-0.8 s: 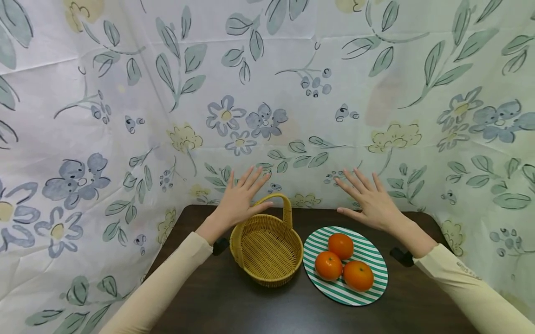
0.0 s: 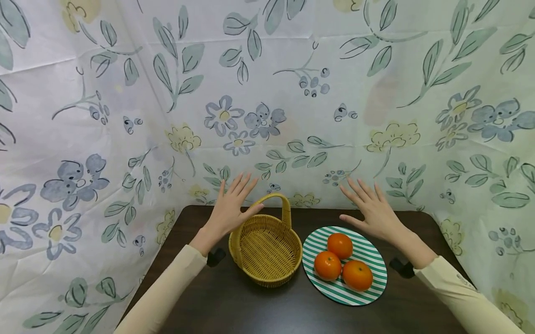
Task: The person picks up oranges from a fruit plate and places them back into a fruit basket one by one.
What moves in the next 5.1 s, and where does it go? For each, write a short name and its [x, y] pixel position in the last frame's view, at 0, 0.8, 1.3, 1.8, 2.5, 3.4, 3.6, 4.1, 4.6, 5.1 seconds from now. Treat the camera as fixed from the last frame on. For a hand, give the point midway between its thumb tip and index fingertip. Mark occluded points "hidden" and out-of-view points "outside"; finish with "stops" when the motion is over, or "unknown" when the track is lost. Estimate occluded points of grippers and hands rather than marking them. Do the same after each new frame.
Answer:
right hand: [342, 204] [345, 213] [347, 223] [350, 229] [350, 237] [352, 250] [353, 253] [352, 259] [350, 266] [348, 269]

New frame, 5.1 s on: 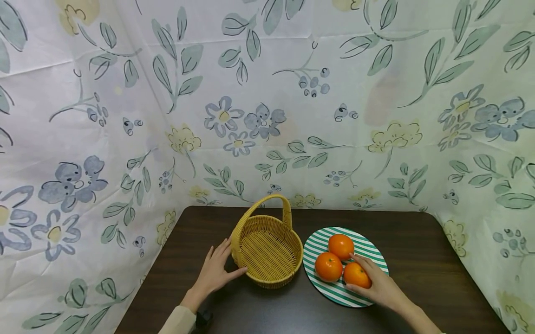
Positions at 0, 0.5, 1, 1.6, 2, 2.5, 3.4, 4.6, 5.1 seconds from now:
orange: [357, 276] [358, 276] [358, 274] [356, 264] [352, 256] [347, 250] [334, 244] [320, 239] [314, 238]
right hand: [349, 271] [350, 275] [351, 271] [350, 262] [346, 254] [340, 248] [327, 242] [313, 237] [307, 236]

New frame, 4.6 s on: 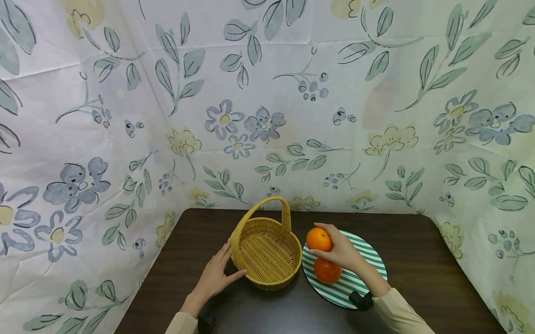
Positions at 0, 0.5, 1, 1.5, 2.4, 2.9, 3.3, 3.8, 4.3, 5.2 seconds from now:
orange: [319, 240] [314, 239] [310, 238] [306, 237] [295, 237] [291, 239] [287, 240] [283, 241] [279, 242] [275, 243]
right hand: [312, 238] [307, 237] [303, 235] [299, 234] [288, 235] [284, 238] [280, 239] [276, 241] [272, 242] [268, 242]

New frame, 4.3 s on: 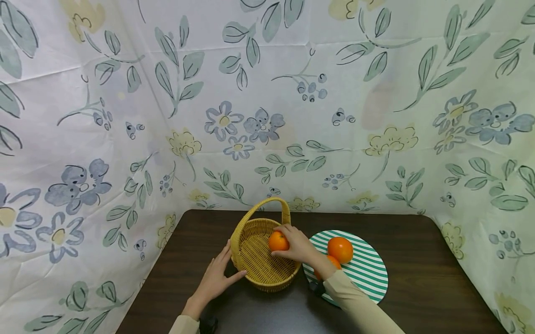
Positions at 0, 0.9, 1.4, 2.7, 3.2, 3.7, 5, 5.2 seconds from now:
right hand: [272, 243] [268, 243] [268, 243] [278, 241] [286, 240] [294, 241] [313, 246] [314, 248]

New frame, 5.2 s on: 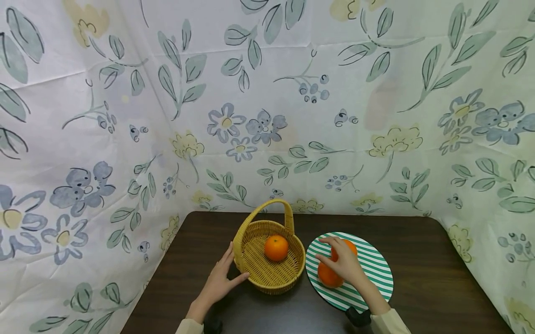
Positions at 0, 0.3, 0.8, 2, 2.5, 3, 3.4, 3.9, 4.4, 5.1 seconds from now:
right hand: [318, 250] [319, 252] [327, 252] [343, 248] [342, 248] [342, 248] [343, 248] [344, 249] [343, 249] [342, 242]

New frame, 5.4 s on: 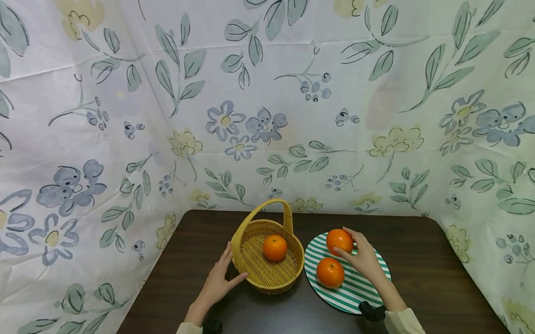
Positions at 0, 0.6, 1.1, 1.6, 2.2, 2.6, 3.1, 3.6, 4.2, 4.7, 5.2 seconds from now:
orange: [339, 242] [330, 241] [323, 241] [316, 242] [308, 244] [304, 246] [297, 249] [289, 251] [284, 253] [278, 254] [273, 257]
right hand: [339, 240] [330, 238] [322, 239] [314, 240] [305, 243] [301, 244] [294, 247] [286, 250] [279, 251] [273, 254] [269, 256]

